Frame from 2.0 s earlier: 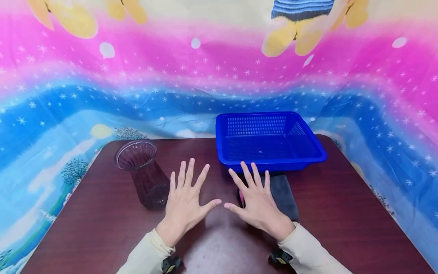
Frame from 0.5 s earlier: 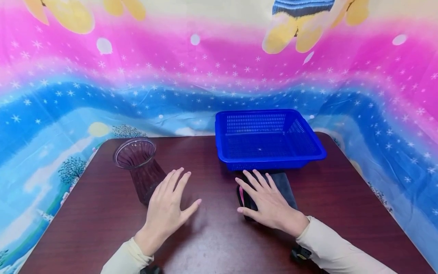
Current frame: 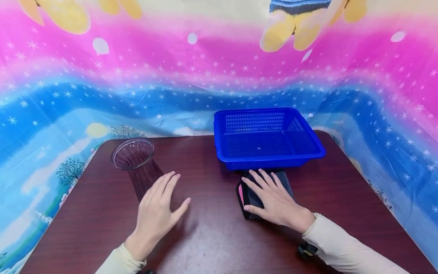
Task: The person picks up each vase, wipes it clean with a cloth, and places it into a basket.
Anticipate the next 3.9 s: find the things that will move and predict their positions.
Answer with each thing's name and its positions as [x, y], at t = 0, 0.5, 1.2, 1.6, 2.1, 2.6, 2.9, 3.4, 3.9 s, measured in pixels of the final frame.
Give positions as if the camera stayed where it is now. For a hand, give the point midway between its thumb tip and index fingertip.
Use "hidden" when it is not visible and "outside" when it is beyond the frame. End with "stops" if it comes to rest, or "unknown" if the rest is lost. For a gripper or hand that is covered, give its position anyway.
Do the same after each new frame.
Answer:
left hand: [185, 186] [171, 183] [147, 180] [136, 179] [131, 171] [141, 166] [145, 169] stops

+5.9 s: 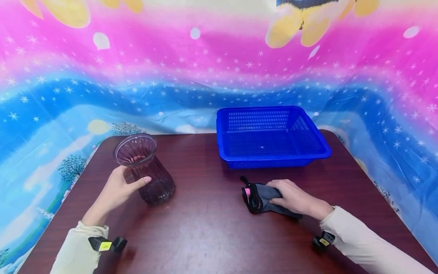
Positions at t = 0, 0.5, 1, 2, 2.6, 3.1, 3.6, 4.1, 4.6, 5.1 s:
folded dark gray and pink cloth: [268, 199] [268, 198] [261, 194] [247, 189] [236, 188] [225, 188] [217, 185] [212, 183] [207, 181] [196, 177]
right hand: [269, 197] [268, 196] [260, 192] [246, 189] [235, 188] [225, 188] [218, 185] [214, 182] [208, 180] [198, 177]

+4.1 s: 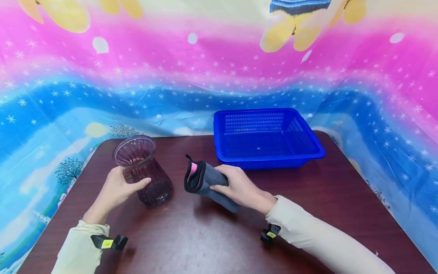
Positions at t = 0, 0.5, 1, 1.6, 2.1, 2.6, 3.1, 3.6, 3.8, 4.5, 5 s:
folded dark gray and pink cloth: [210, 183] [205, 180] [194, 177] [180, 170] [173, 170] [173, 169] [172, 171] [173, 176] [174, 176] [179, 182] [182, 185]
right hand: [211, 182] [206, 180] [195, 177] [182, 170] [174, 169] [175, 169] [174, 172] [175, 175] [175, 175] [180, 182] [184, 185]

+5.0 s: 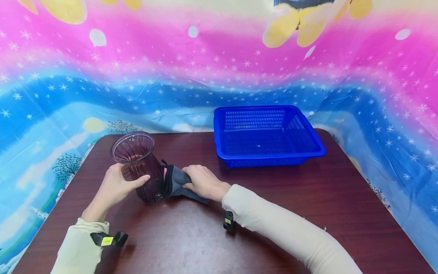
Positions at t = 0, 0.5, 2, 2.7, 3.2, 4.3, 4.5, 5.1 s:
folded dark gray and pink cloth: [181, 183] [183, 184] [186, 187] [182, 180] [179, 173] [174, 163] [173, 163] [172, 167]
right hand: [183, 183] [186, 184] [188, 185] [183, 178] [180, 172] [175, 162] [174, 163] [173, 166]

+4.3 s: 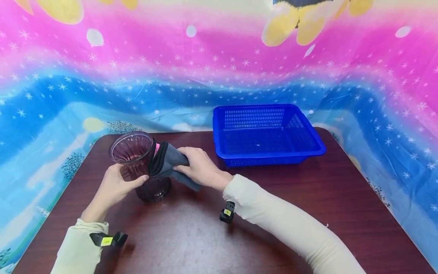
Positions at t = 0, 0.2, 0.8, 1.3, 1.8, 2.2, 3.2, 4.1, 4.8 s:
folded dark gray and pink cloth: [173, 164] [172, 163] [171, 167] [171, 169] [171, 171] [172, 174] [177, 181] [179, 185] [181, 187]
right hand: [175, 163] [173, 163] [173, 166] [172, 168] [172, 171] [173, 174] [178, 183] [180, 186] [182, 188]

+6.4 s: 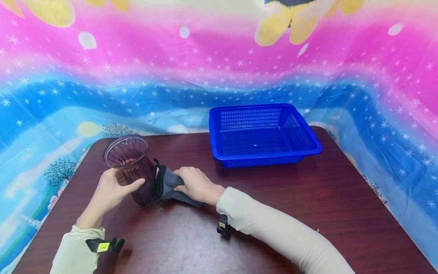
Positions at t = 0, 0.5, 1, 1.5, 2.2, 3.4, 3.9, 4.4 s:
folded dark gray and pink cloth: [173, 185] [170, 181] [169, 173] [168, 168] [166, 166] [164, 171] [165, 174] [167, 177]
right hand: [174, 186] [171, 182] [170, 173] [170, 167] [169, 166] [167, 171] [166, 173] [168, 175]

